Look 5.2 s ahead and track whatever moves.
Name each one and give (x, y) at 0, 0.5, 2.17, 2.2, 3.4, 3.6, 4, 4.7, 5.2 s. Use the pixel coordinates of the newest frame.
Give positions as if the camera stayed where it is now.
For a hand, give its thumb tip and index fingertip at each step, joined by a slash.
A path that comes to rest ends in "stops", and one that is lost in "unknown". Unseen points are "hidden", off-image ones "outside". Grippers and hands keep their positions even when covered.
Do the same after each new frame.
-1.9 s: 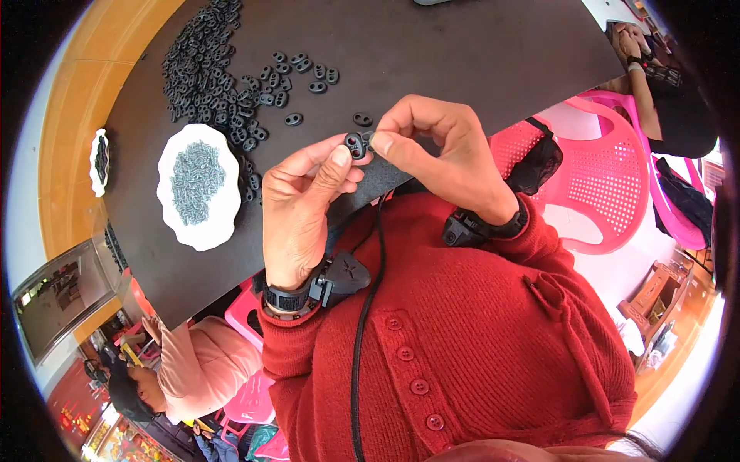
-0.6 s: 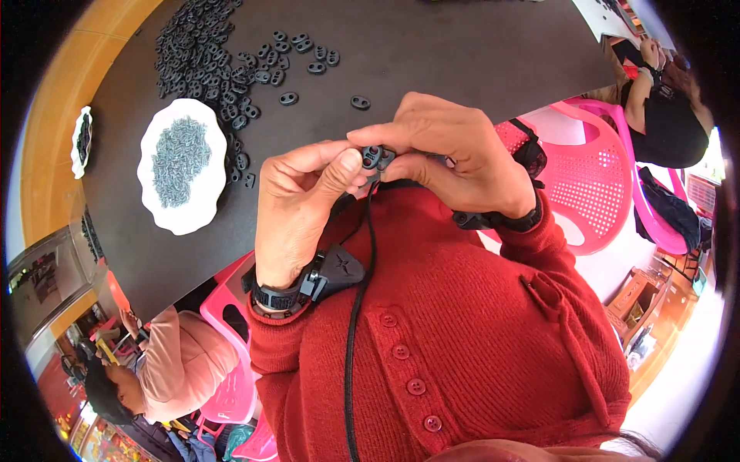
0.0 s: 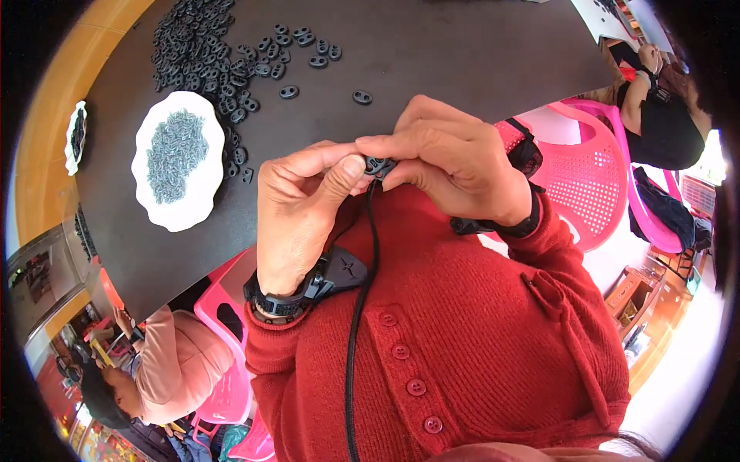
black oval cord lock housing: (372, 165) (373, 163) (382, 147) (380, 145) (380, 111) (383, 103) (383, 81) hidden hidden
black cord lock plunger: (386, 166) (388, 163) (395, 146) (394, 144) (390, 111) (393, 102) (393, 81) hidden hidden
left hand: (358, 172)/(367, 159) (358, 172)/(366, 161) (361, 161)/(369, 146) (359, 159)/(366, 144) (355, 130)/(363, 118) (358, 121)/(364, 110) (354, 97)/(364, 90) (217, 162)/(235, 151) (214, 203)/(231, 191)
right hand: (382, 197)/(358, 155) (379, 192)/(359, 155) (383, 165)/(378, 138) (381, 166)/(374, 137) (392, 145)/(394, 113) (395, 133)/(397, 102) (396, 107)/(399, 78) unknown

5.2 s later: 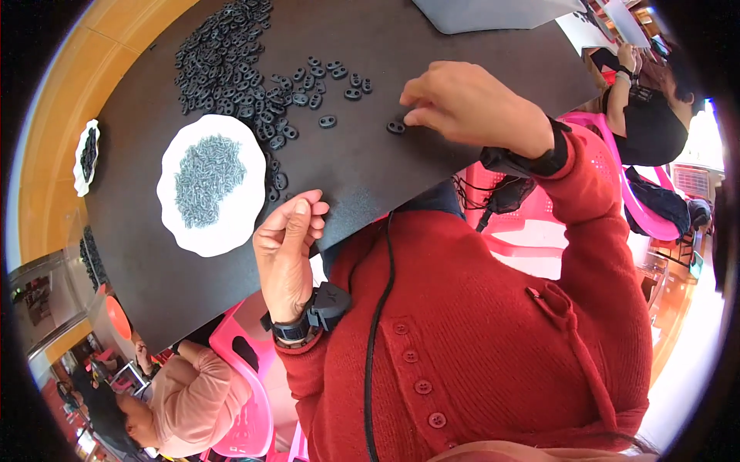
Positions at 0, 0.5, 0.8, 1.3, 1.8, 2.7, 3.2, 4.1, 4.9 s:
black oval cord lock piece: hidden hidden (281, 118) (293, 162) (344, 173) (357, 173) (366, 175) (368, 174) (382, 173)
left hand: (298, 215)/(311, 205) (321, 237)/(329, 220) (308, 244)/(310, 220) (292, 203)/(287, 181) (341, 193)/(337, 181) (353, 189)/(350, 183) (364, 190)/(361, 185) (369, 188)/(365, 185) (372, 189)/(375, 180)
right hand: (412, 124)/(412, 111) (308, 133)/(310, 118) (293, 134)/(293, 121) (304, 170)/(296, 161) (358, 187)/(355, 175) (369, 165)/(372, 166) (374, 175)/(382, 175) (376, 175)/(380, 171) (395, 189)/(385, 172)

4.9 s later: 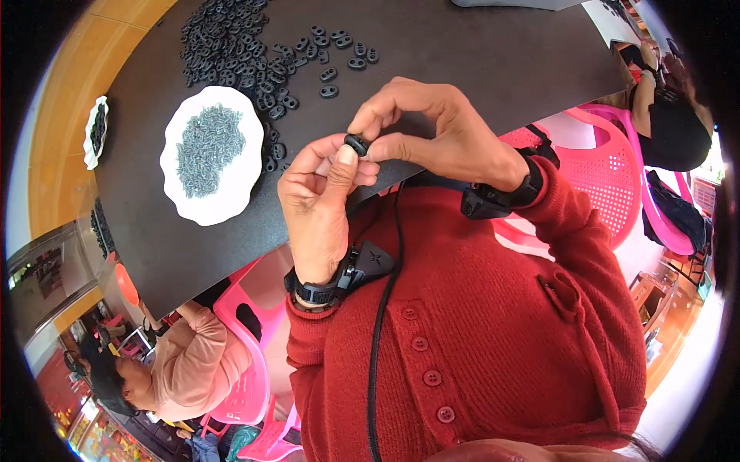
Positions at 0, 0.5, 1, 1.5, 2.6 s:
black oval cord lock piece: (356, 144) (359, 140) (332, 95) (302, 87) hidden
left hand: (344, 162)/(351, 151) (346, 162)/(349, 151) (291, 203)/(294, 199) (269, 206)/(259, 201) (285, 197)/(262, 175)
right hand: (369, 162)/(358, 144) (370, 162)/(355, 143) (336, 111)/(330, 94) (272, 107)/(269, 94) (300, 113)/(277, 101)

